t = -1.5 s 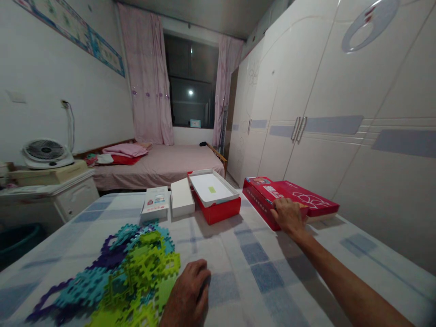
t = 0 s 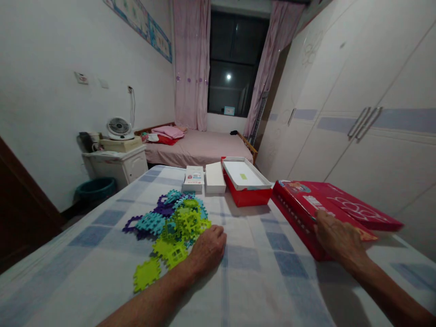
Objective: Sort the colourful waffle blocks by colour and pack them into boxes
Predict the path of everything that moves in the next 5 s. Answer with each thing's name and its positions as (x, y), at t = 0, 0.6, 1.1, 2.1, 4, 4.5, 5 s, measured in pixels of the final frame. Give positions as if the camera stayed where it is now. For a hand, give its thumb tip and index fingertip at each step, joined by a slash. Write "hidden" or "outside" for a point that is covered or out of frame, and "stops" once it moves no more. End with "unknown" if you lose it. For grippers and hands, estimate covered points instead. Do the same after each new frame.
red printed shoebox with hinged lid: (315, 213) (331, 262) (326, 260) (349, 269) (214, 174) (237, 200) (251, 194)
bunch of orange waffle blocks: hidden hidden hidden (319, 269) (192, 210) (199, 231) (199, 231)
left hand: (223, 242)/(225, 245) (298, 286)/(317, 281) (285, 272)/(306, 282) (291, 281)/(305, 288) (208, 233)/(213, 231) (217, 239)/(219, 239) (214, 238)/(219, 235)
right hand: (319, 223)/(317, 222) (321, 304)/(311, 297) (338, 313)/(325, 290) (428, 271)/(401, 248) (169, 141)/(179, 139) unknown

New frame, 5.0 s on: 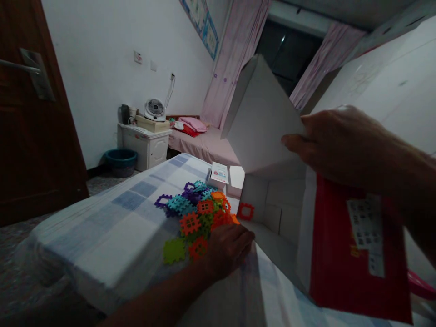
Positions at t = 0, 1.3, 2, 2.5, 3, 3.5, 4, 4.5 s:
red printed shoebox with hinged lid: (307, 209) hidden hidden (327, 219) (316, 212) (325, 211) stops
left hand: (249, 238)/(253, 237) (264, 233)/(262, 233) (222, 196)/(224, 198) (274, 282)/(273, 276) (260, 273)/(261, 266) (258, 273)/(256, 264) stops

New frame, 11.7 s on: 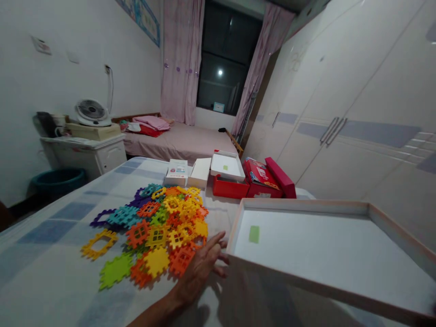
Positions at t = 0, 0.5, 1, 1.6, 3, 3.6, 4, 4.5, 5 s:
pile of colourful waffle blocks: (155, 229) (155, 229) (155, 229) (165, 227) (195, 234) (193, 235) (195, 235) (198, 236) (196, 240)
left hand: (221, 243)/(229, 239) (224, 249)/(233, 260) (225, 267)/(233, 267) (129, 204)/(124, 198) (214, 196)/(211, 193) (209, 191)/(203, 197) (213, 190)/(210, 195) (216, 201)/(214, 202) (187, 180)/(190, 180)

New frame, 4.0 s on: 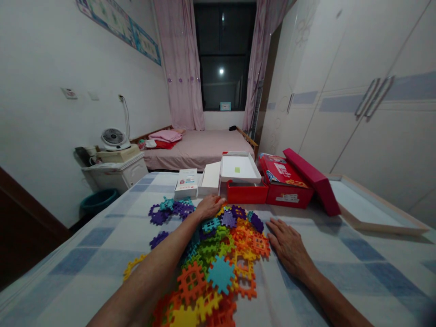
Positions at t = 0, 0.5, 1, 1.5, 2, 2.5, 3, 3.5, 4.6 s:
pile of colourful waffle blocks: (210, 254) (213, 256) (212, 262) (210, 259) (220, 264) (219, 269) (217, 266) (229, 251) (235, 258)
left hand: (225, 199)/(223, 204) (230, 212)/(228, 212) (193, 193)/(197, 191) (181, 202)/(186, 202) (216, 199)/(218, 203) outside/(168, 266) outside/(187, 278) (248, 313)/(241, 247) (194, 233)/(190, 219)

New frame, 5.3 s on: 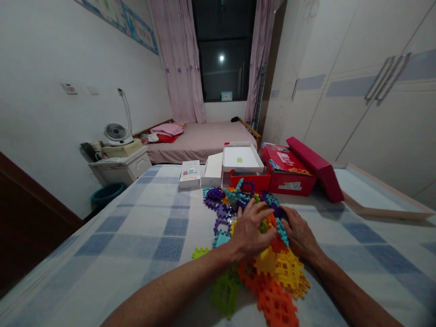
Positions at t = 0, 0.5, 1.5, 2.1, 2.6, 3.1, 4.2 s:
pile of colourful waffle blocks: (252, 247) (246, 244) (252, 242) (253, 242) (255, 238) (260, 238) (256, 240)
right hand: (283, 219)/(278, 207) (287, 214)/(280, 207) (285, 211)/(281, 204) (295, 209)/(286, 203) (290, 213)/(282, 205) stops

